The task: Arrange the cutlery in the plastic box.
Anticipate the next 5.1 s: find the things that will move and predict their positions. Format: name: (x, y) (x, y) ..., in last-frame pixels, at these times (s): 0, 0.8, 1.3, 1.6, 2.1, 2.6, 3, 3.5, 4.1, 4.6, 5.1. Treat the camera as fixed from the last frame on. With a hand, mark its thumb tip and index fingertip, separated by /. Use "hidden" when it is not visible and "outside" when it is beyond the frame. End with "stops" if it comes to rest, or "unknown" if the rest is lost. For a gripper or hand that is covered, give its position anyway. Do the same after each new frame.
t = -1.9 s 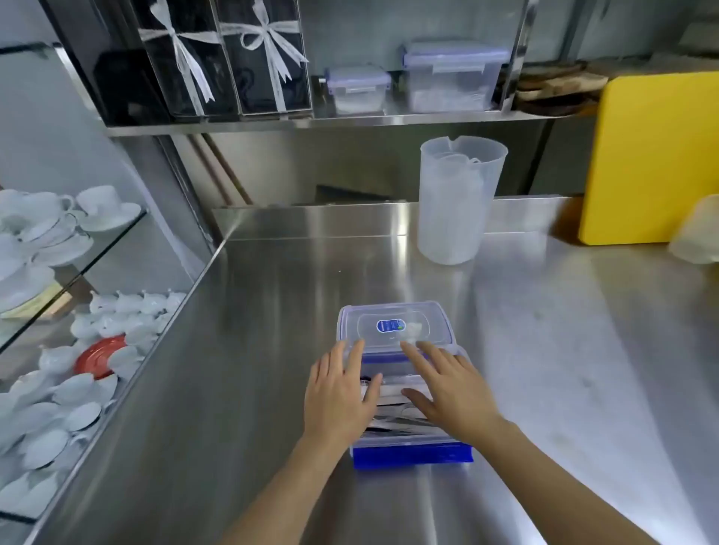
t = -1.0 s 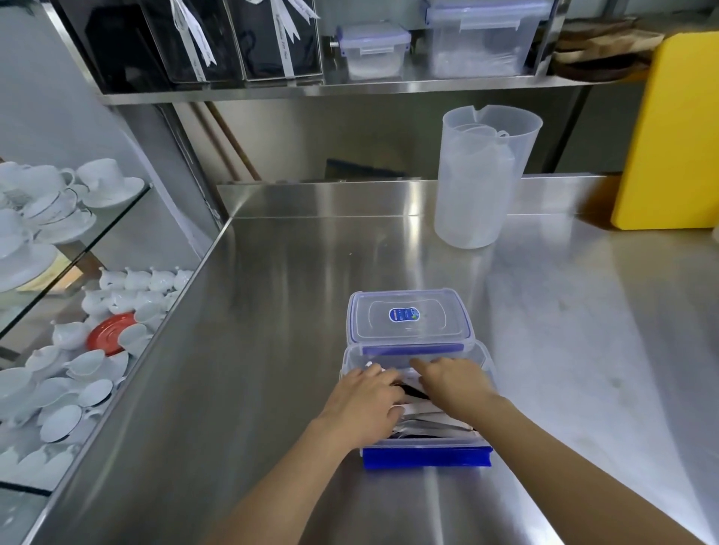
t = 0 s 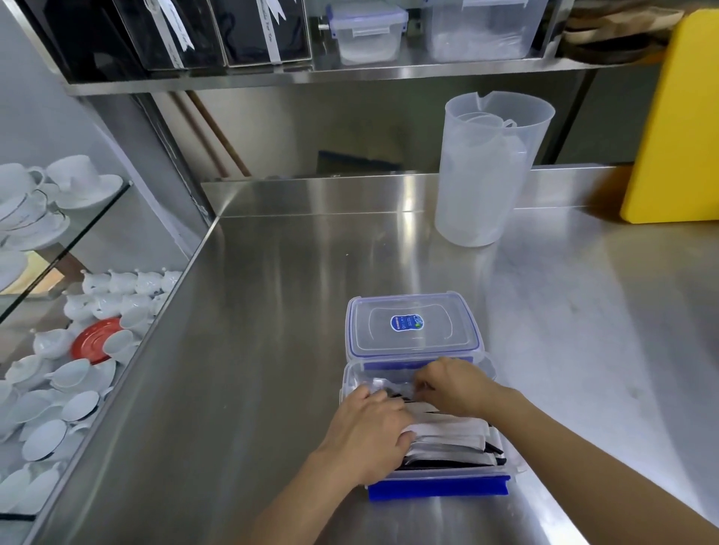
bunch of clear plastic forks: (388, 389) (402, 392) (404, 389) (402, 391) (399, 391) (413, 392) (410, 394) (423, 391) (414, 416) (411, 386) (408, 388)
bunch of white paper-wrapped straws: (443, 433) (438, 439) (430, 434) (431, 436) (435, 438) (429, 432) (429, 432) (417, 432) (426, 440) stops
left hand: (416, 420)/(414, 408) (399, 418)/(414, 407) (375, 405)/(398, 402) (394, 405)/(402, 409) (404, 418)/(398, 426) (364, 444)/(384, 427) (382, 414)/(387, 411) (407, 391)/(416, 391) (421, 418)/(416, 411) (390, 410)/(391, 399) (366, 430)/(379, 418)
right hand: (414, 384)/(422, 385) (454, 440)/(452, 413) (416, 399)/(409, 396) (423, 401)/(419, 405) (423, 400)/(424, 400) (431, 380)/(432, 375) (425, 395)/(426, 395) (432, 445)/(426, 440) (430, 431)/(427, 425) (442, 398)/(432, 389) (431, 412)/(419, 398)

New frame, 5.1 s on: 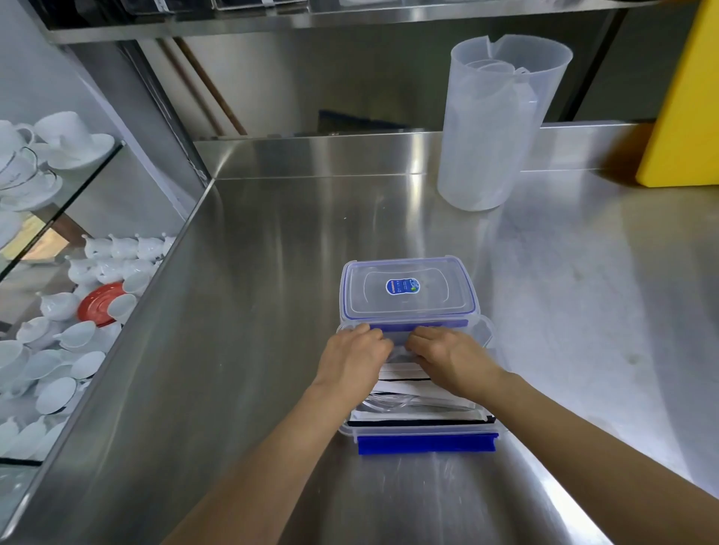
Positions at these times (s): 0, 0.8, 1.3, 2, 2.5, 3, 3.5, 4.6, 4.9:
bunch of clear plastic forks: (401, 351) (397, 388) (410, 368) (409, 329) (402, 340) (402, 349) stops
left hand: (359, 390)/(371, 378) (397, 389)/(386, 384) (374, 365)/(377, 361) (354, 350)/(373, 353) (396, 352)/(386, 338) (394, 358)/(390, 348) (381, 354)/(385, 347) (365, 388)/(374, 375) (358, 390)/(373, 376)
right hand: (423, 374)/(412, 360) (401, 390)/(402, 389) (412, 362)/(401, 358) (427, 336)/(416, 327) (446, 368)/(439, 356) (437, 377)/(428, 355) (433, 372)/(424, 353) (423, 365)/(414, 356) (432, 373)/(421, 354)

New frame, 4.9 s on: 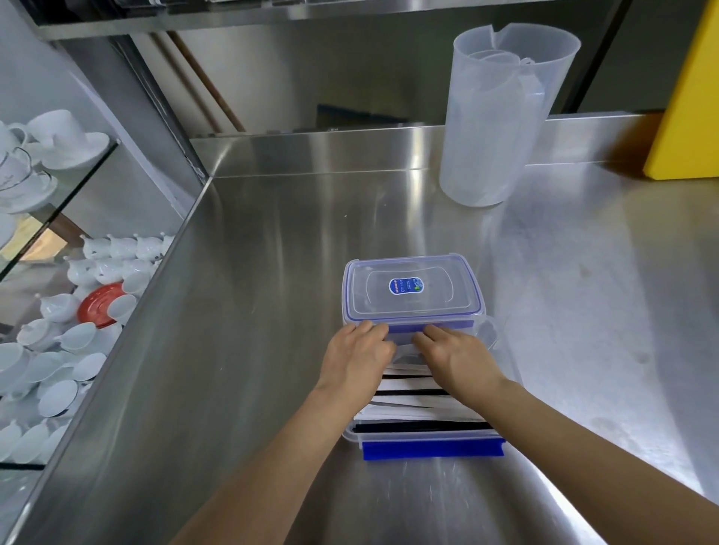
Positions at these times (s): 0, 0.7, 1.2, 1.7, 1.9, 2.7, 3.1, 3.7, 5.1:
left hand: (362, 393)/(376, 379) (378, 388)/(381, 373) (399, 365)/(393, 370) (407, 384)/(401, 363) (407, 390)/(400, 369) (405, 391)/(401, 379) (407, 383)/(395, 382) (403, 382)/(408, 366) (399, 381)/(410, 374)
right hand: (437, 374)/(425, 355) (454, 384)/(445, 358) (429, 381)/(427, 370) (430, 384)/(426, 369) (430, 391)/(421, 370) (422, 391)/(415, 378) (419, 377)/(415, 379) (420, 379)/(412, 362) (422, 368)/(416, 362)

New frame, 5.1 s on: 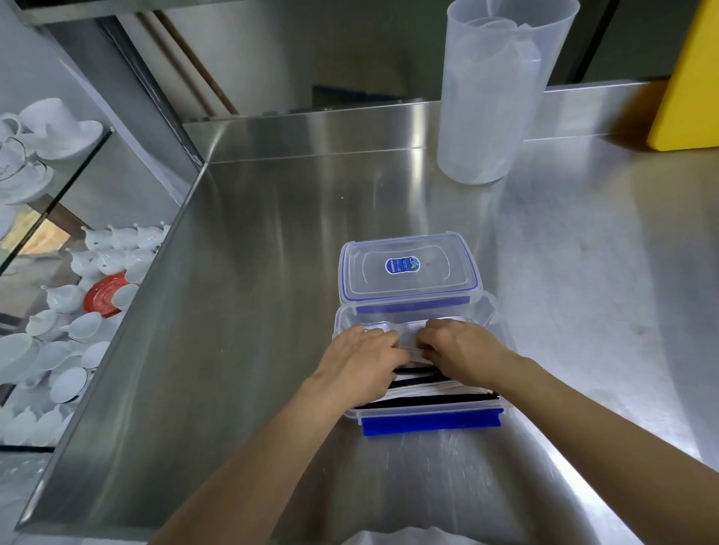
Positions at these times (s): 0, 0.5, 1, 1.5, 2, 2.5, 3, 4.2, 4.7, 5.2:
bunch of white paper-wrapped straws: (413, 378) (412, 382) (413, 386) (413, 383) (411, 384) (415, 367) (414, 358) (411, 353) (413, 366) (409, 354)
bunch of black straws: (422, 388) (414, 380) (415, 373) (415, 369) (414, 398) (428, 399) (428, 399) (421, 400) (429, 400) (429, 400)
left hand: (396, 358)/(408, 351) (395, 351)/(398, 355) (406, 359)/(400, 350) (393, 356)/(396, 353) (385, 353)/(392, 355) (424, 351)/(401, 347) (369, 374)/(388, 358) (396, 356)/(390, 357) (411, 362)/(399, 355) (381, 369)/(394, 350)
right hand: (419, 345)/(414, 339) (415, 363)/(409, 358) (412, 363)/(410, 358) (416, 363)/(408, 356) (423, 379)/(413, 365) (437, 374)/(433, 359) (437, 368)/(422, 347) (420, 377)/(419, 369) (423, 373)/(429, 361) (434, 361)/(434, 345)

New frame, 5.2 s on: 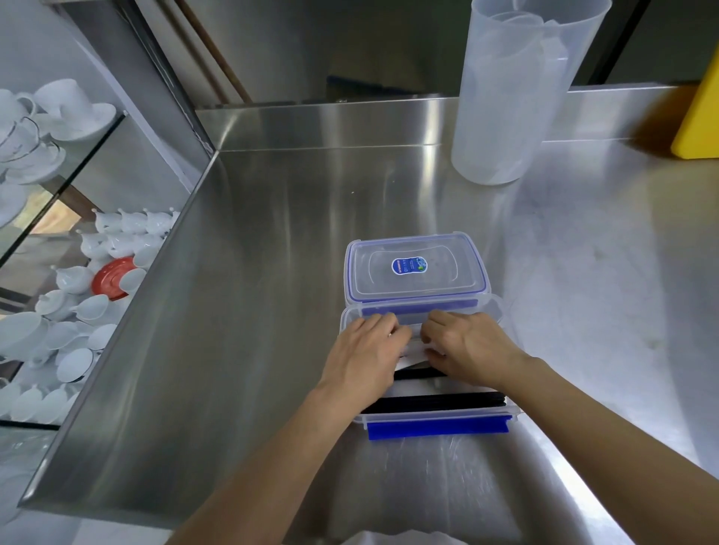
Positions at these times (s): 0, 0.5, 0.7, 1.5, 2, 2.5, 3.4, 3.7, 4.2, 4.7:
left hand: (384, 368)/(398, 350) (420, 375)/(407, 343) (401, 377)/(400, 351) (376, 371)/(391, 363) (374, 356)/(384, 356) (376, 353)/(385, 351) (405, 380)/(410, 380) (410, 383)/(414, 384) (412, 352)/(407, 330) (406, 355)/(404, 330)
right hand: (438, 364)/(440, 348) (434, 366)/(429, 364) (440, 366)/(434, 357) (433, 354)/(429, 345) (434, 379)/(435, 379) (416, 377)/(412, 371) (441, 371)/(432, 377) (451, 360)/(443, 338) (435, 347)/(420, 323) (429, 348)/(414, 325)

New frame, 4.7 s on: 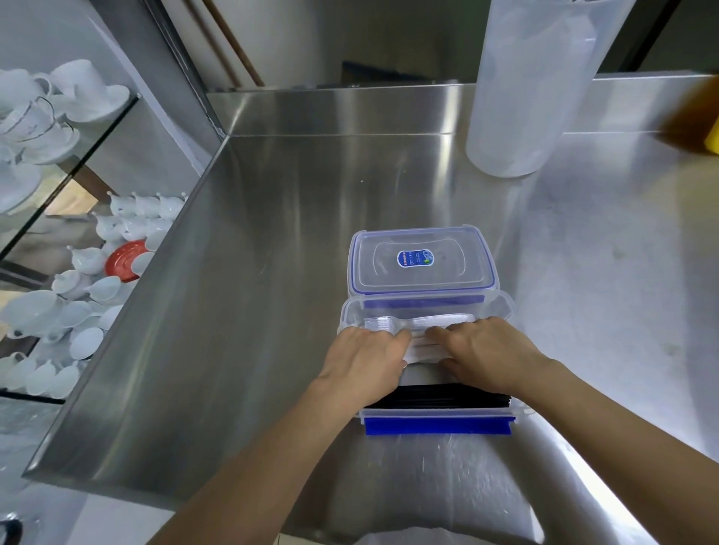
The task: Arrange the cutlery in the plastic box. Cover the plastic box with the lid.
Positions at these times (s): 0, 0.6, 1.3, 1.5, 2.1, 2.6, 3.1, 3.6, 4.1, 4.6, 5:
clear plastic lid with blue label: (420, 260) (420, 260) (420, 260) (420, 260) (420, 260) (421, 243) (429, 286) (432, 333) (431, 337) (433, 338) (432, 348)
left hand: (408, 349)/(407, 323) (403, 355)/(405, 331) (421, 378)/(421, 356) (406, 390)/(397, 386) (351, 260)/(322, 255) (360, 262)/(355, 262) (346, 317)/(340, 303) (352, 366)/(342, 348) (354, 377)/(339, 358) (361, 363)/(341, 358) (360, 367)/(334, 378)
right hand: (431, 344)/(417, 319) (434, 349)/(431, 332) (442, 388)/(436, 366) (450, 389)/(447, 379) (497, 249)/(512, 239) (485, 253)/(487, 252) (496, 278)/(500, 281) (499, 320)/(518, 331) (498, 321)/(513, 317) (504, 325)/(518, 325) (507, 332)/(524, 346)

